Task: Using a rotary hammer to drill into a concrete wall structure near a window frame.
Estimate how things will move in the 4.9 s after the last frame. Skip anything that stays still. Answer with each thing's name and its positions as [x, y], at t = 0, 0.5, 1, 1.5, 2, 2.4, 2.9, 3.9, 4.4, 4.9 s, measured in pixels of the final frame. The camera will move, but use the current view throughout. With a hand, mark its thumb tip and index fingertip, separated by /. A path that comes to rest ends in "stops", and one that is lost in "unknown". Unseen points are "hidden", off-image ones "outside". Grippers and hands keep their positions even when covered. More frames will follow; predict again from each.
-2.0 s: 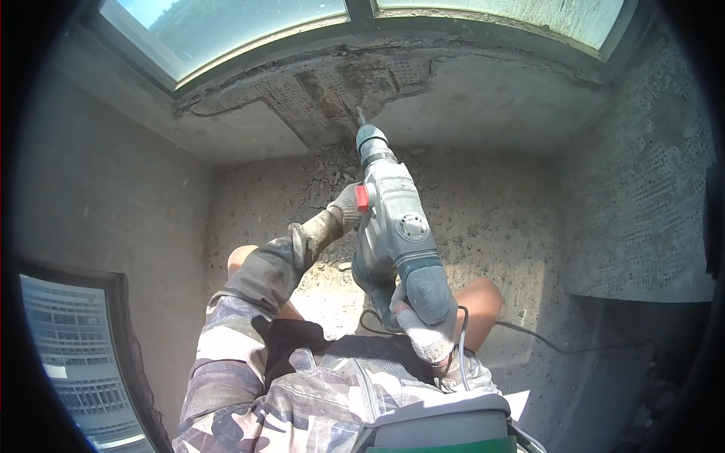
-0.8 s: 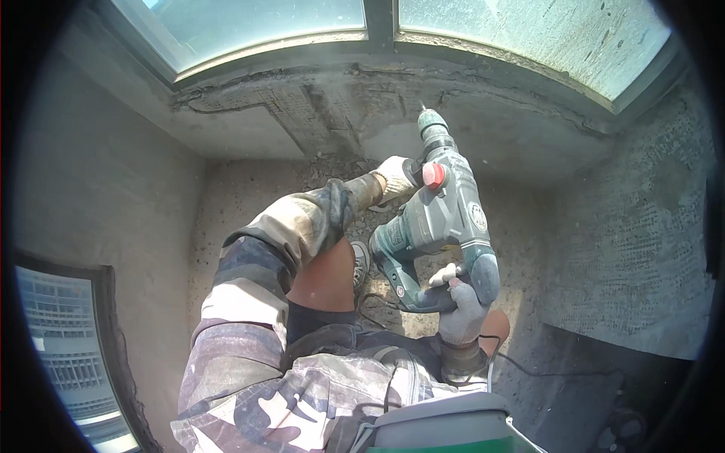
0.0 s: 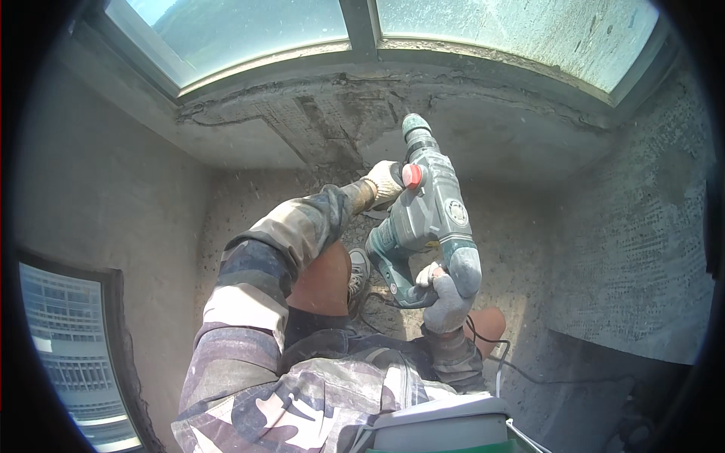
gray and teal rotary hammer: [428, 210] [423, 208] [429, 208] [440, 203] [434, 210] [445, 210] [437, 223] [458, 200] [454, 195] [459, 193]
left hand: [410, 184]/[408, 182] [410, 180]/[410, 176] [412, 176]/[404, 176] [422, 173]/[413, 172] [418, 175]/[408, 179] [423, 186]/[414, 186] [424, 196]/[422, 191] [436, 178]/[438, 174] [434, 174]/[431, 175] [438, 169]/[429, 172]
right hand: [438, 274]/[433, 273] [431, 271]/[426, 268] [449, 263]/[450, 257] [481, 249]/[479, 245] [462, 267]/[462, 262] [476, 269]/[476, 263] [439, 307]/[439, 299] [471, 271]/[468, 264] [473, 265]/[472, 259] [494, 247]/[492, 246]

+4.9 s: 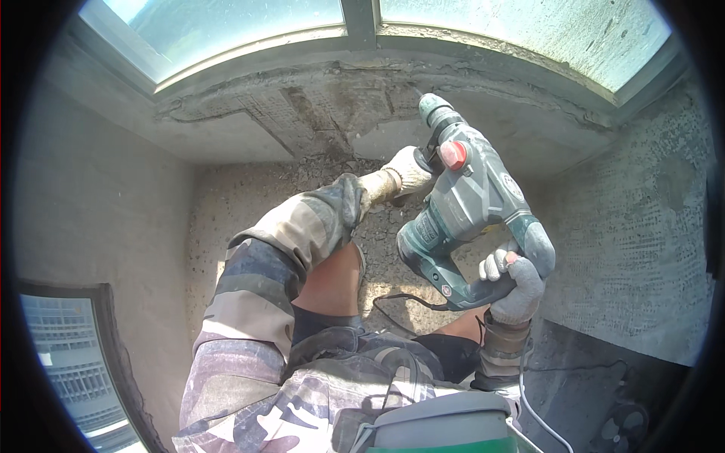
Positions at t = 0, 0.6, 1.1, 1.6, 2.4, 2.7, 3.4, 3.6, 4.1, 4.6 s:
gray and teal rotary hammer: [471, 198] [483, 194] [494, 192] [493, 188] [477, 195] [436, 216] [423, 213] [426, 214] [429, 215] [446, 216]
left hand: [446, 170]/[434, 174] [447, 169]/[436, 174] [454, 169]/[442, 170] [449, 169]/[438, 171] [439, 172]/[427, 172] [421, 181]/[414, 183] [434, 172]/[455, 179] [436, 177]/[450, 180] [426, 177]/[437, 177] [432, 187]/[436, 180]
right hand: [514, 259]/[512, 257] [544, 243]/[539, 239] [562, 225]/[556, 223] [564, 215]/[559, 217] [538, 236]/[534, 233] [455, 290]/[452, 287] [389, 304]/[412, 286] [394, 306]/[417, 286] [403, 299]/[410, 285] [433, 298]/[440, 283]

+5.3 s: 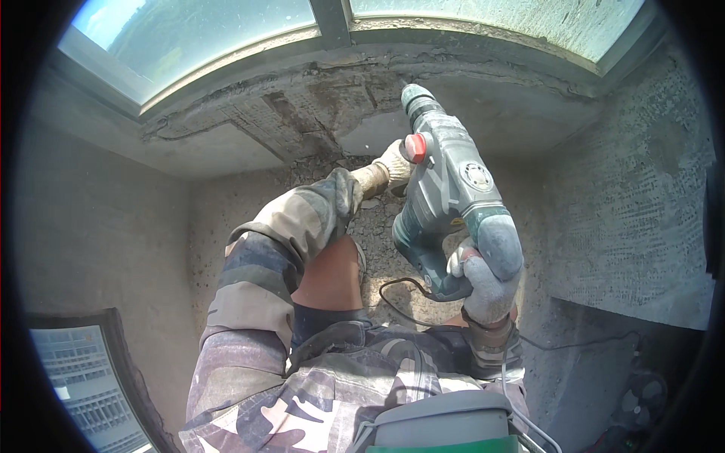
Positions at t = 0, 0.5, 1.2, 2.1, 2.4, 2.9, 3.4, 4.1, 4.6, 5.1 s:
gray and teal rotary hammer: [449, 187] [457, 185] [476, 179] [485, 179] [475, 172] [456, 197] [473, 225] [446, 208] [474, 198] [485, 188]
left hand: [426, 173]/[430, 163] [426, 165]/[429, 154] [444, 154]/[436, 157] [448, 157]/[439, 160] [444, 157]/[433, 160] [423, 166]/[413, 163] [442, 186]/[438, 193] [428, 158]/[435, 162] [450, 170]/[441, 169] [455, 163]/[443, 161]
right hand: [464, 275]/[464, 261] [484, 253]/[483, 249] [523, 230]/[522, 217] [556, 211]/[548, 206] [547, 212]/[538, 195] [495, 250]/[494, 247] [495, 307]/[491, 299] [441, 287]/[442, 281] [510, 267]/[509, 264] [534, 243]/[533, 239]

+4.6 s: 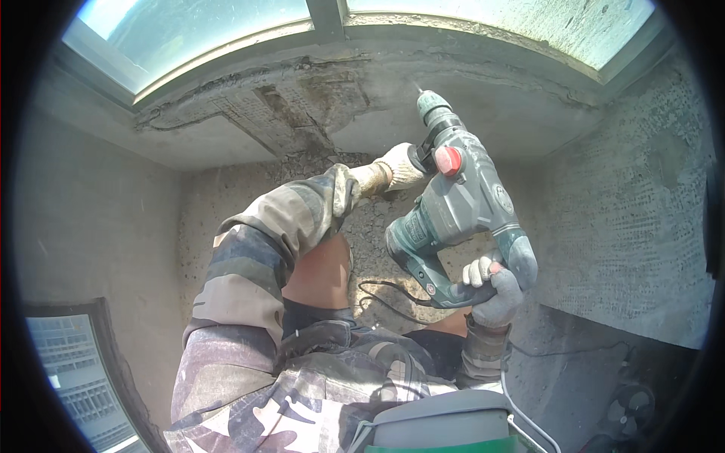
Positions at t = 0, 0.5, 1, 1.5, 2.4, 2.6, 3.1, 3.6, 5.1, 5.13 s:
gray and teal rotary hammer: [462, 202] [474, 191] [490, 188] [489, 185] [419, 212] [430, 217] [422, 199] [422, 218] [403, 215] [401, 214]
left hand: [440, 172]/[430, 170] [445, 164]/[433, 162] [448, 165]/[437, 165] [442, 163]/[433, 162] [412, 176]/[403, 177] [415, 186]/[411, 182] [411, 165]/[410, 162] [403, 159]/[406, 159] [388, 174]/[391, 152] [385, 175]/[390, 151]
right hand: [496, 274]/[495, 272] [523, 251]/[521, 246] [549, 235]/[545, 229] [550, 226]/[544, 223] [428, 284]/[421, 287] [424, 302]/[422, 299] [406, 276]/[413, 266] [411, 302]/[413, 295] [387, 291]/[394, 276] [383, 289]/[390, 275]

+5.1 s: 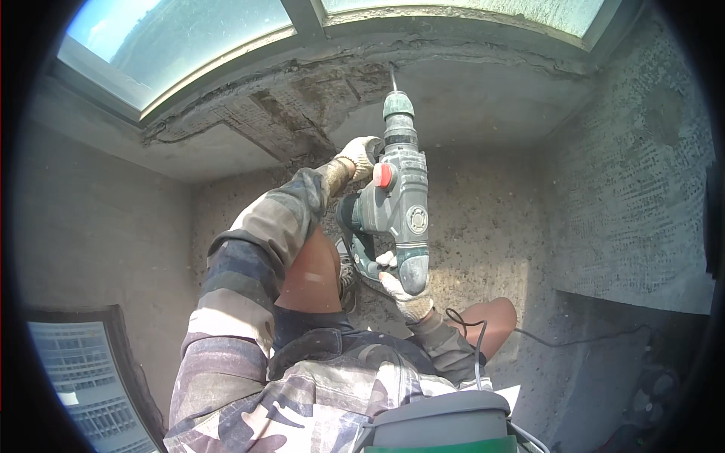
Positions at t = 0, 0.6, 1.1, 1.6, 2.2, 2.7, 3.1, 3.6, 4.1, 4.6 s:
gray and teal rotary hammer: [397, 202] [396, 194] [447, 178] [451, 171] [404, 187] [410, 180] [369, 208] [353, 196] [365, 204] [376, 207]
left hand: [379, 166]/[383, 143] [379, 165]/[377, 137] [413, 149]/[405, 145] [421, 142]/[410, 142] [384, 143]/[383, 146] [403, 149]/[406, 148] [377, 183]/[379, 180] [377, 180]/[384, 175] [382, 180]/[387, 177] [381, 171]/[390, 173]
right hand: [382, 277]/[388, 262] [387, 265]/[389, 251] [485, 233]/[486, 225] [496, 222]/[496, 213] [400, 255]/[408, 240] [391, 247]/[402, 235] [325, 285]/[334, 274] [284, 261]/[292, 257] [310, 262]/[325, 250] [327, 282]/[350, 284]

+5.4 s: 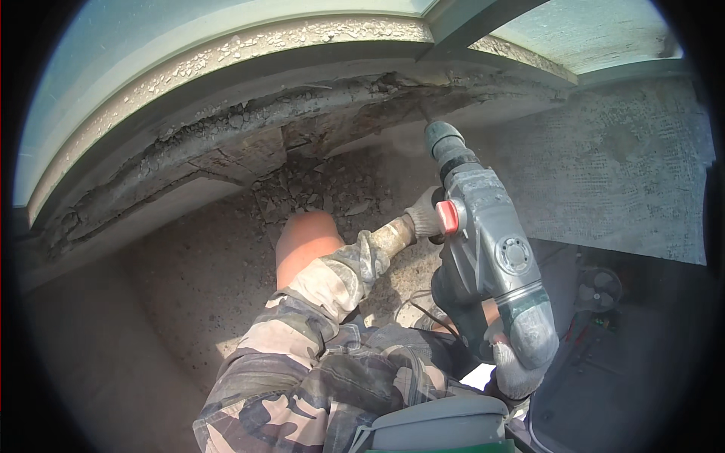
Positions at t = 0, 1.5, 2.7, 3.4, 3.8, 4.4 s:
gray and teal rotary hammer: [489, 243] [475, 282] [464, 239] [517, 218] [527, 221] [453, 261]
left hand: [456, 210]/[457, 197] [461, 235]/[469, 225] [449, 209]/[464, 189] [486, 194]/[476, 189] [486, 180]/[483, 183] [436, 197]/[442, 198]
right hand: [482, 333]/[510, 306] [470, 365]/[491, 352] [452, 332]/[466, 316] [559, 282]/[556, 268] [571, 275]/[562, 272] [447, 340]/[462, 329]

